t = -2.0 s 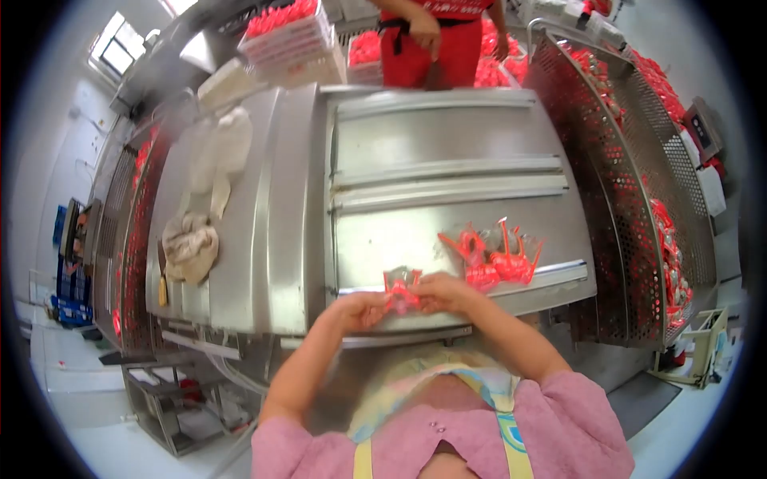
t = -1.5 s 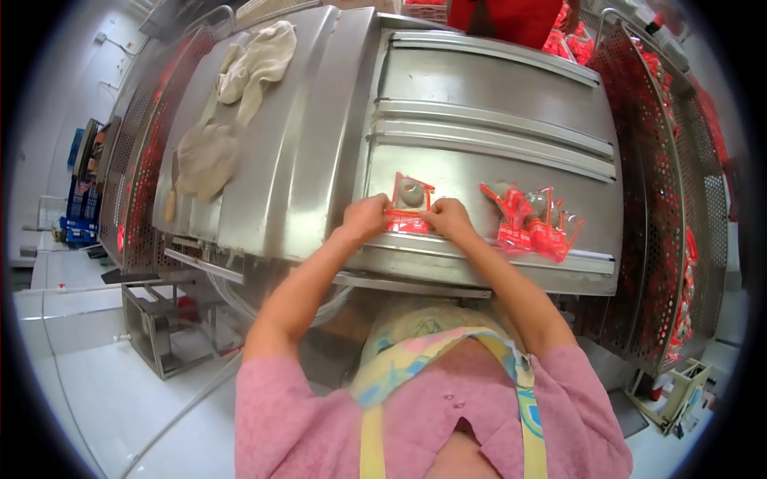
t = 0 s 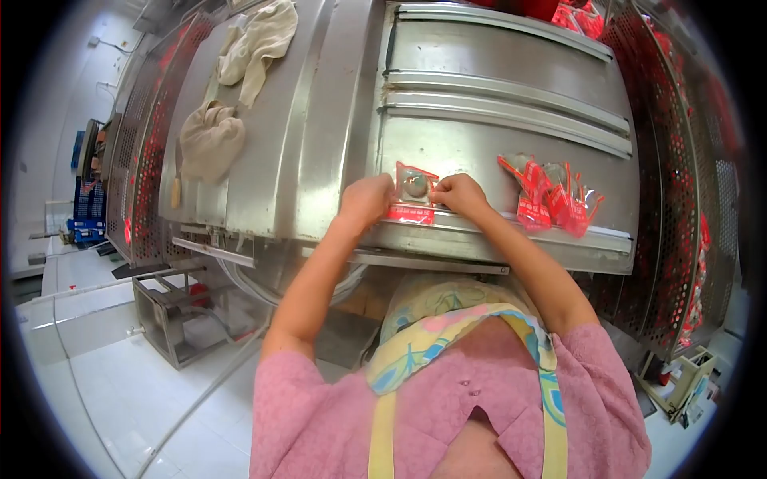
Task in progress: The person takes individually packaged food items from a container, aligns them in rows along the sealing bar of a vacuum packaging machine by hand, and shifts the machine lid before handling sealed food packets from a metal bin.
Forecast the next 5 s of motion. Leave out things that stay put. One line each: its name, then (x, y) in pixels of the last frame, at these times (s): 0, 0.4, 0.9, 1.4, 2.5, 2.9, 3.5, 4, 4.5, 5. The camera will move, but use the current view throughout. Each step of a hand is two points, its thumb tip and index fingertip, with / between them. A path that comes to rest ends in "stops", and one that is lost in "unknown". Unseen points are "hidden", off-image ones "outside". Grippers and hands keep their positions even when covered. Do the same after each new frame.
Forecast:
red and clear egg packet: (518, 171) (510, 169) (467, 195) (472, 195) (467, 183) (471, 186) (465, 194) (464, 195) (456, 193) (456, 193)
left hand: (391, 196)/(386, 188) (404, 220)/(411, 215) (461, 190)/(460, 199) (478, 204)/(472, 205) (440, 185)/(448, 164) (445, 189)/(453, 166) (451, 191)/(450, 177) (480, 228)/(478, 218) (542, 204)/(534, 208) (527, 206)/(504, 202)
right hand: (431, 197)/(438, 199) (496, 168)/(509, 153) (473, 181)/(481, 188) (484, 202)/(489, 214) (486, 207)/(496, 208) (488, 206)/(501, 205) (489, 203)/(494, 203) (549, 244)/(542, 251) (567, 216)/(557, 222) (543, 215)/(542, 228)

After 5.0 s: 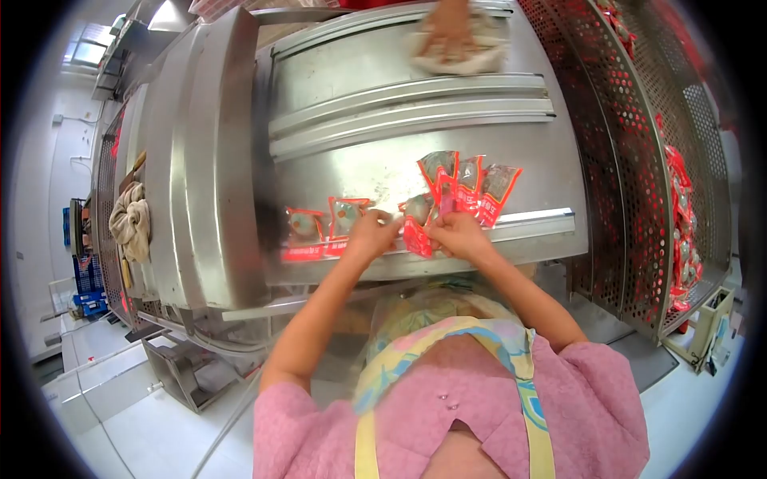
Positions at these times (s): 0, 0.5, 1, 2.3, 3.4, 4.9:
red and clear egg packet: (417, 222) (412, 217) (398, 202) (402, 221) (389, 216) (389, 216)
red and clear egg packet: (440, 175) (440, 175) (440, 175) (440, 175) (455, 194) (451, 187)
left hand: (406, 219)/(389, 218) (405, 228)/(401, 218) (376, 218)/(376, 186) (422, 185)/(408, 184) (437, 214)/(430, 182) (432, 213)/(426, 172)
right hand: (423, 225)/(431, 237) (424, 226)/(430, 235) (420, 214)/(432, 215) (468, 214)/(467, 206) (480, 211)/(485, 207) (479, 206)/(484, 207)

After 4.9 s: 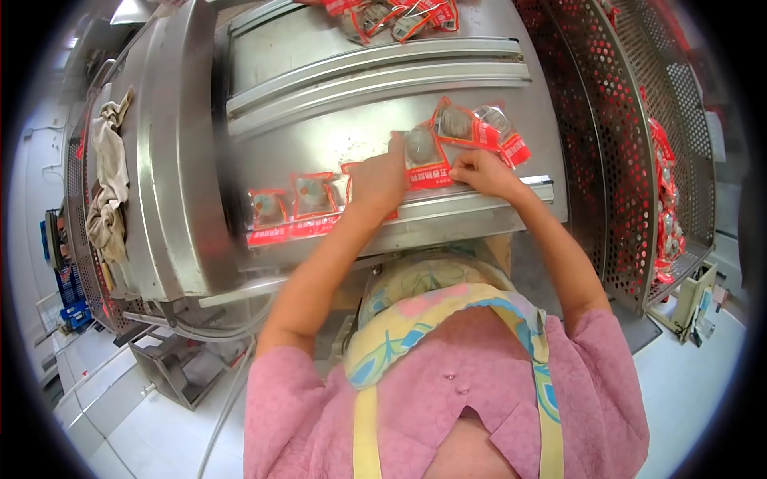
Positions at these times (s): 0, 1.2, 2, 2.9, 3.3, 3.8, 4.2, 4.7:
red and clear egg packet: (423, 157) (422, 175) (414, 180) stops
red and clear egg packet: (463, 127) (463, 127) (464, 129) (479, 151) (485, 164) (496, 164) (506, 167) (506, 167)
red and clear egg packet: (501, 133) (501, 133) (510, 112) (516, 114) (516, 114) (516, 114) (514, 114) (529, 140)
left hand: (404, 184)/(396, 141) (436, 216)/(441, 203) (476, 130)/(475, 136) (467, 174)/(457, 149) (459, 166)/(450, 155) (484, 207)/(487, 190) (517, 152)/(502, 139) (520, 161)/(510, 154)
right hand: (453, 176)/(459, 176) (483, 181)/(484, 180) (523, 117)/(527, 113) (501, 165)/(507, 166) (502, 173)/(509, 175) (536, 164)/(535, 171) (525, 116)/(528, 135) (543, 149)/(546, 157)

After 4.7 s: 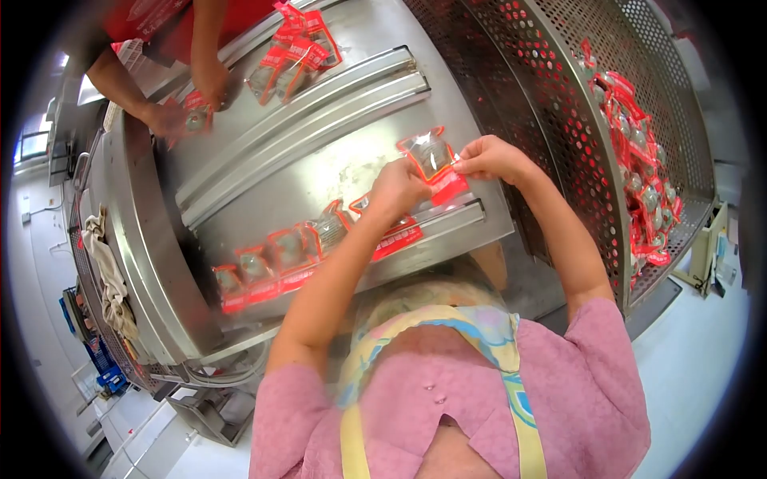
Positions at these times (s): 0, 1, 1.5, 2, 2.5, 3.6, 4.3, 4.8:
red and clear egg packet: (434, 164) (437, 175) (440, 186) (439, 193) (437, 196) stops
left hand: (431, 189)/(421, 182) (414, 192)/(398, 169) (418, 203)/(405, 178) (429, 216)/(419, 184) (423, 244)/(431, 233) (346, 283)/(342, 276) (299, 302)/(297, 295) (260, 311)/(259, 306)
right hand: (456, 168)/(464, 173) (463, 184)/(474, 178) (468, 196)/(476, 194) (464, 185)/(472, 178) (468, 229)/(469, 227) (411, 268)/(402, 253) (424, 283)/(420, 275) (394, 328)/(391, 324)

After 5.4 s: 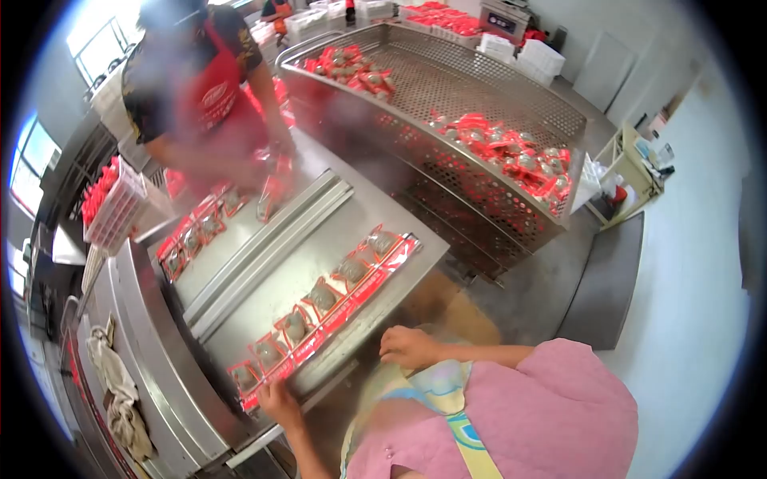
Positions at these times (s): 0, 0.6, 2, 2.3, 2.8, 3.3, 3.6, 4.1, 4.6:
sealed red egg packet: hidden hidden (534, 161) (542, 153) (541, 192) (537, 203) (536, 204) (536, 188) (521, 168)
left hand: (281, 383)/(281, 382) (322, 385)/(324, 388) (446, 325)/(443, 318) (469, 278)/(466, 270) (543, 197)/(533, 190) (537, 212)/(522, 202) (538, 212)/(522, 203) (509, 205)/(508, 206) (447, 263)/(445, 260)
right hand: (386, 361)/(386, 355) (383, 371)/(384, 368) (537, 175)/(539, 171) (552, 149)/(551, 154) (551, 183)/(545, 183) (543, 190)/(536, 193) (541, 189)/(535, 195) (544, 172)/(537, 176) (530, 162)/(529, 162)

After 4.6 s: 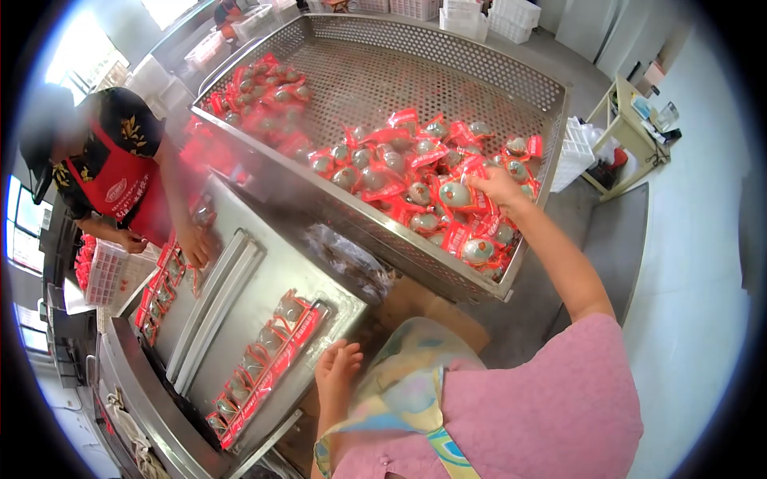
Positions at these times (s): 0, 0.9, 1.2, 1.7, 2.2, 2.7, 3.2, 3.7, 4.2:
right hand: (468, 183)/(469, 180) (339, 187)/(330, 160) (328, 191)/(314, 168) (347, 175)/(336, 158) (300, 339)/(296, 335) (305, 441)/(303, 435) (352, 435)/(350, 429) (363, 441)/(363, 435) (369, 453)/(372, 446)

